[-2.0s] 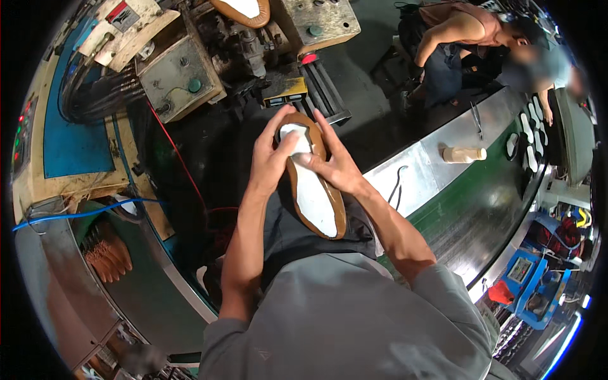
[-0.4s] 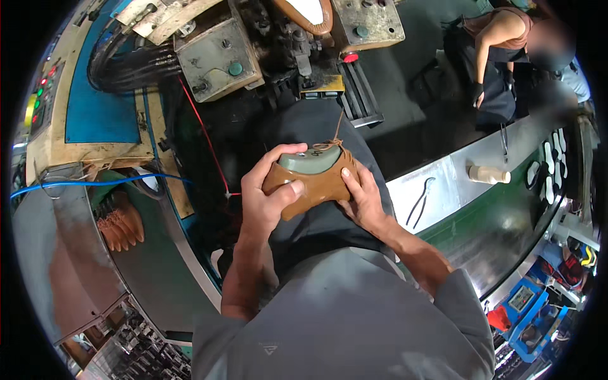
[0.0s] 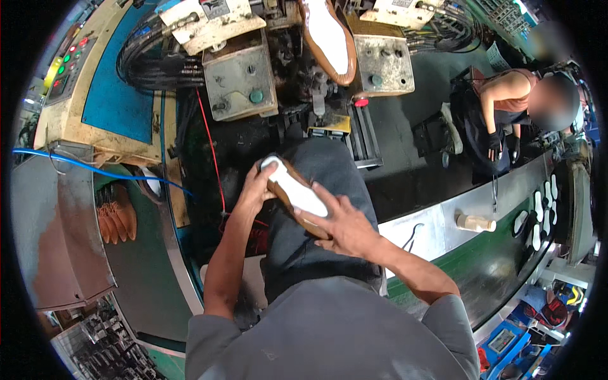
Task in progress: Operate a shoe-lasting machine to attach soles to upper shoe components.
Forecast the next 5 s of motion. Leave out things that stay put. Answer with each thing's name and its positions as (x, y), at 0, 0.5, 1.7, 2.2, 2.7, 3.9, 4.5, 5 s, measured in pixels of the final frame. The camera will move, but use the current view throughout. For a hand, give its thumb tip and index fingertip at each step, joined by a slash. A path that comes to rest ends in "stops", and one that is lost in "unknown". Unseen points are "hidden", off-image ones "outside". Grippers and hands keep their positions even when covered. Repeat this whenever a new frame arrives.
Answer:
tan leather shoe on last with white insole: (297, 196) (326, 181) (314, 20) hidden hidden hidden hidden hidden
tan leather shoe on last with white insole: (328, 40) (328, 40) (262, 161) (290, 138) (305, 118) (338, 198) (329, 194) (324, 190)
metal lasting pliers: (411, 239) (411, 239) (411, 239) (411, 239) (411, 239) (415, 239) (352, 155) (377, 155)
left hand: (275, 163)/(273, 162) (283, 132)/(278, 122) (244, 165)/(265, 158) (274, 139)/(288, 141) (299, 132)/(292, 119) (320, 217)/(312, 189) (318, 225)/(309, 188) (315, 220)/(307, 186)
right hand: (325, 242)/(298, 213) (338, 233)/(324, 205) (318, 69)/(307, 39) (302, 8)/outside outside (406, 247)/(419, 245) (365, 170)/(368, 163) (366, 157)/(374, 152)

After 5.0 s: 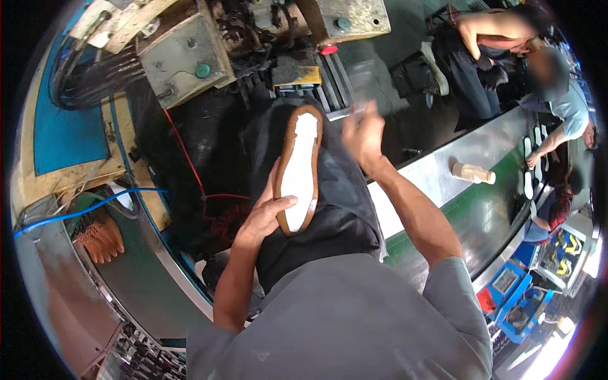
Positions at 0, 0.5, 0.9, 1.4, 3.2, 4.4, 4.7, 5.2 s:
tan leather shoe on last with white insole: hidden outside hidden hidden (314, 166) (292, 170) (295, 173) (287, 179)
tan leather shoe on last with white insole: (299, 171) (211, 234) (148, 280) (134, 279) (142, 284) stops
metal lasting pliers: (359, 116) (350, 146) (373, 146) (384, 143) (366, 125) (345, 92) (337, 101) (300, 141)
left hand: (297, 200)/(282, 160) (230, 263)/(211, 229) (176, 281)/(154, 282) (155, 294)/(145, 278) (313, 164)/(294, 130) (293, 186)/(285, 160) (297, 185)/(285, 158) (291, 187)/(276, 158)
right hand: (345, 117)/(354, 110) (355, 157)/(355, 153) (374, 156)/(372, 155) (388, 141)/(388, 141) (377, 136)/(383, 127) (331, 116)/(340, 112) (328, 127)/(334, 120) (330, 156)/(335, 147)

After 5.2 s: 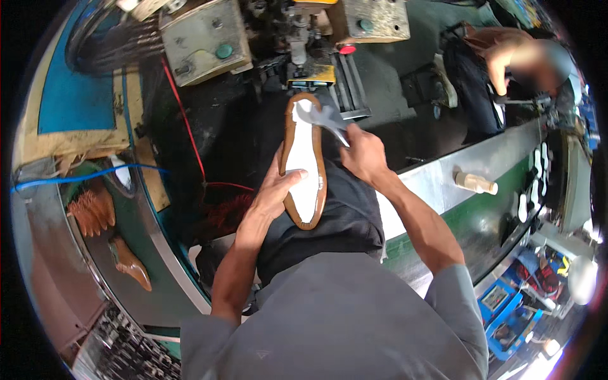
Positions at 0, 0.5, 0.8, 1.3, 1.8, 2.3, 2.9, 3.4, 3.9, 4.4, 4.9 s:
tan leather shoe on last with white insole: (304, 161) (160, 239) (132, 248) (133, 267) (125, 255) stops
metal lasting pliers: (328, 122) (340, 147) (336, 144) (393, 168) (398, 219) (407, 199) stops
dark brown ankle boot on last: (119, 176) (119, 176) (119, 176) (119, 176) (119, 176) (119, 176) (123, 164) (135, 156) (131, 158) (119, 172) (124, 160)
left hand: (304, 173)/(291, 143) (177, 236)/(152, 231) (161, 251)/(141, 245) (128, 259)/(127, 251) (150, 208)/(148, 203) (233, 141)/(236, 130) (140, 161)/(141, 168) (140, 141)/(144, 147) (149, 142)/(154, 143) (134, 183)/(136, 182) (126, 179)/(127, 180)
right hand: (345, 148)/(352, 140) (368, 156)/(366, 149) (369, 148)/(368, 145) (410, 162)/(414, 169) (399, 208)/(409, 213) (419, 216)/(421, 217) (379, 147)/(380, 135) (337, 132)/(338, 127) (332, 129)/(337, 129) (344, 130)/(343, 128) (342, 128)/(343, 127)

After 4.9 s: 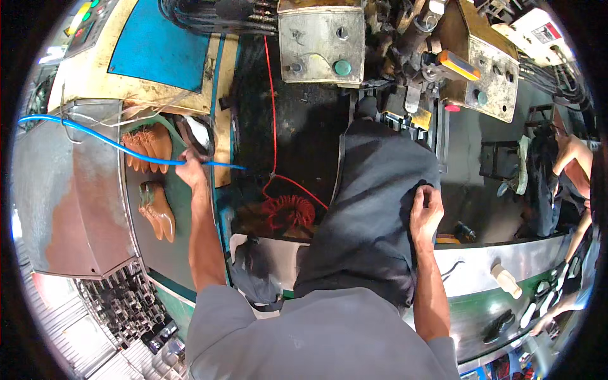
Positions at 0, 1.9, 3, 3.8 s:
dark brown ankle boot on last: (196, 135) (222, 120) (197, 132) (197, 132)
left hand: (191, 148)/(191, 149) (226, 128)/(200, 120) (367, 195)/(373, 184) (380, 181)/(388, 178)
right hand: (420, 190)/(421, 189) (430, 195)/(432, 194) (423, 191)/(426, 183) (430, 335)/(442, 335)

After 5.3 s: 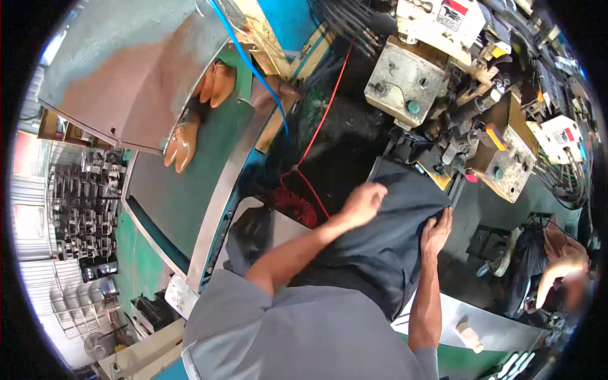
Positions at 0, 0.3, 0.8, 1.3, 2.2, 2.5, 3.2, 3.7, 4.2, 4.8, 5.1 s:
left hand: (380, 196)/(384, 192) (384, 234)/(391, 227) (355, 266)/(363, 256) (389, 265)/(397, 257) (395, 245)/(399, 246) (396, 244)/(400, 246) (396, 232)/(400, 233) (402, 230)/(405, 232) (404, 226)/(406, 228) (405, 227)/(408, 228) (408, 230)/(410, 229)
right hand: (435, 219)/(448, 208) (440, 220)/(448, 214) (436, 206)/(437, 203) (440, 211)/(443, 197) (426, 207)/(430, 199) (437, 215)/(438, 217) (430, 207)/(433, 207) stops

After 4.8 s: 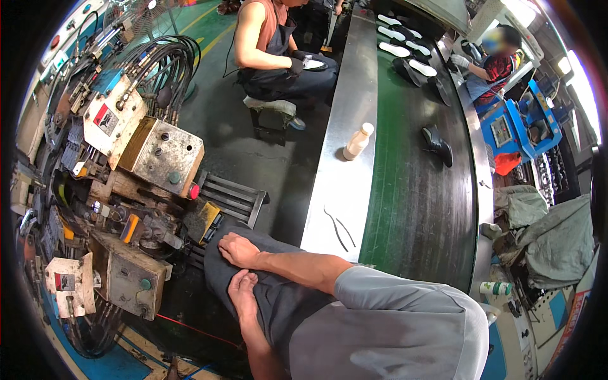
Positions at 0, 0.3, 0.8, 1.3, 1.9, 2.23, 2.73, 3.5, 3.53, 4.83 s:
left hand: (246, 276)/(247, 272) (246, 276)/(247, 270) (101, 318)/(88, 316) (97, 322)/(86, 320) (96, 318)/(89, 316) (97, 318)/(90, 317) (93, 311)/(89, 313) (95, 315)/(96, 318) (96, 316)/(95, 318) (88, 315)/(86, 321)
right hand: (222, 252)/(222, 247) (223, 250)/(223, 246) (225, 245)/(225, 243) (225, 242)/(226, 240) (225, 244)/(227, 241) (227, 242)/(229, 240) (227, 235)/(228, 231) (234, 248)/(239, 246) (234, 249)/(238, 246) (346, 198)/(346, 193)

